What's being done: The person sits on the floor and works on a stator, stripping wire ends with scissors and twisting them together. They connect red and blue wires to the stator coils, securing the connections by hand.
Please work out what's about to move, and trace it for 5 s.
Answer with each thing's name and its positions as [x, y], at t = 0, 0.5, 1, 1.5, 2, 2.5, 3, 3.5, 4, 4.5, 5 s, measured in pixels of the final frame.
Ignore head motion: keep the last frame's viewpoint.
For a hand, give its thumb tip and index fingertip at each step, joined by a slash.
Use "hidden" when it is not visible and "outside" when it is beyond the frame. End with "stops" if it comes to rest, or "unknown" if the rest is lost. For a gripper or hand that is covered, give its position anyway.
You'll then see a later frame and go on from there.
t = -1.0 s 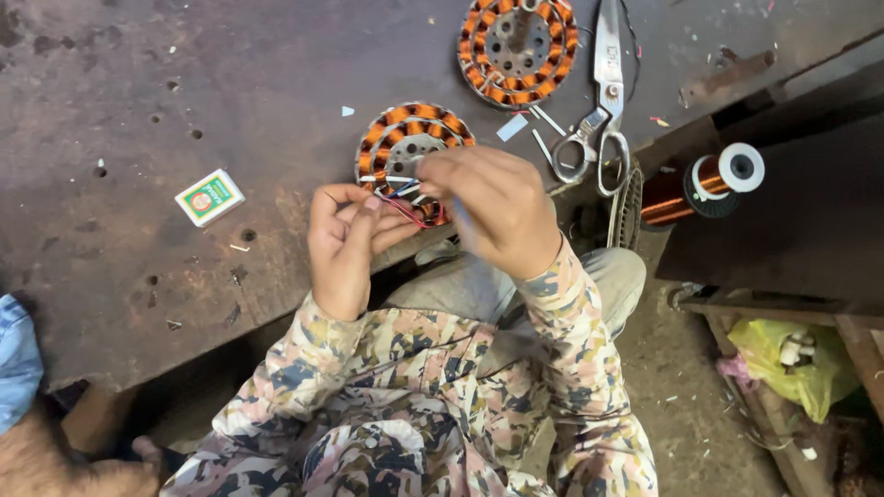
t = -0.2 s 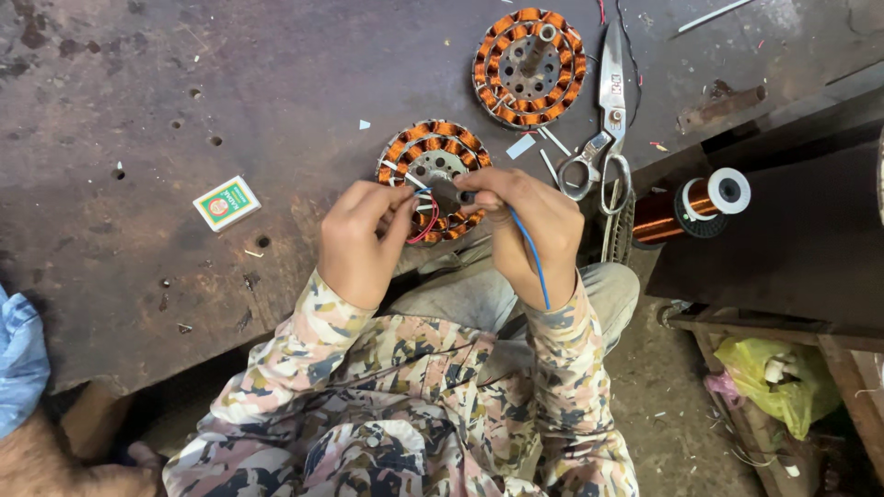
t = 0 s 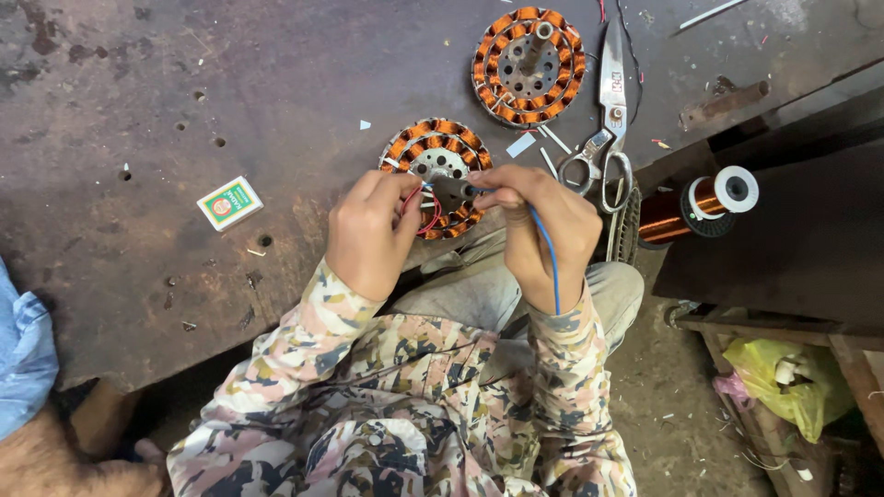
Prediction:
copper-wound stator with red leads: [434, 178] [439, 174] [435, 173] [435, 171] [433, 169] [419, 166] [424, 168] [424, 168] [424, 168] [424, 168] [434, 173]
blue wire: [543, 229] [559, 218] [573, 216] [767, 271] [521, 142] [519, 167] [543, 246] [499, 334] [489, 315] [477, 293] [555, 240]
left hand: [416, 202]/[417, 182] [427, 189]/[426, 177] [422, 179]/[421, 172] [416, 169]/[420, 146] [410, 164]/[422, 141] [359, 181]/[368, 160] [469, 309]/[483, 290] [464, 290]/[474, 281] [482, 310]/[478, 300] [435, 260]/[425, 247] [450, 193]/[456, 164]
right hand: [502, 181]/[492, 175] [524, 183]/[506, 173] [537, 185]/[516, 171] [743, 238]/[691, 207] [507, 138]/[491, 146] [531, 148]/[502, 151] [573, 236]/[545, 234] [498, 327]/[497, 314] [526, 360]/[543, 322] [511, 326]/[514, 315] [583, 256]/[588, 248]

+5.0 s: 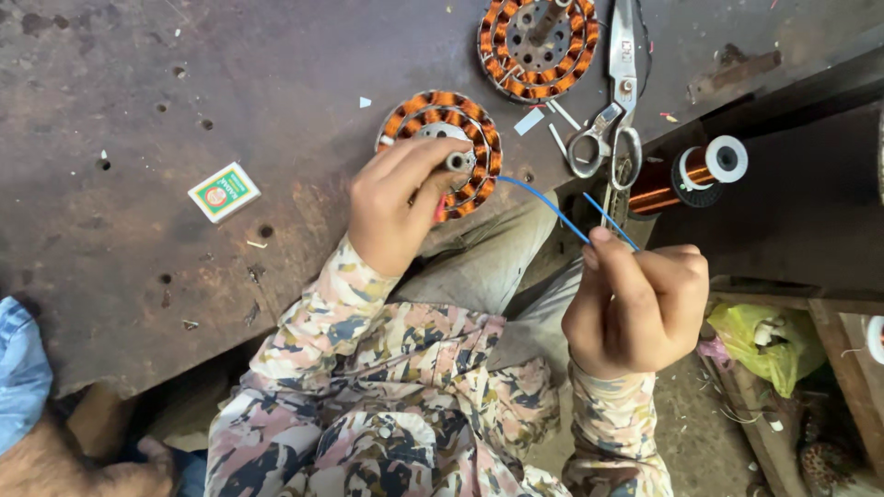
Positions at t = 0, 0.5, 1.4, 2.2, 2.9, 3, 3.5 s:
copper-wound stator with red leads: [439, 153] [445, 153] [449, 158] stops
blue wire: [566, 221] [577, 223] [547, 206] [590, 133] [560, 208] [561, 210] [571, 209]
left hand: [454, 173]/[461, 143] [480, 183]/[492, 149] [417, 152]/[400, 114] [425, 153]/[412, 116] [438, 166]/[424, 126] [437, 165]/[424, 128] [428, 161]/[413, 124]
right hand: [594, 237]/[602, 229] [606, 240]/[608, 234] [562, 229]/[561, 211] [567, 128]/[574, 122] [562, 112]/[570, 118] [558, 116]/[561, 119] [567, 122]/[575, 121]

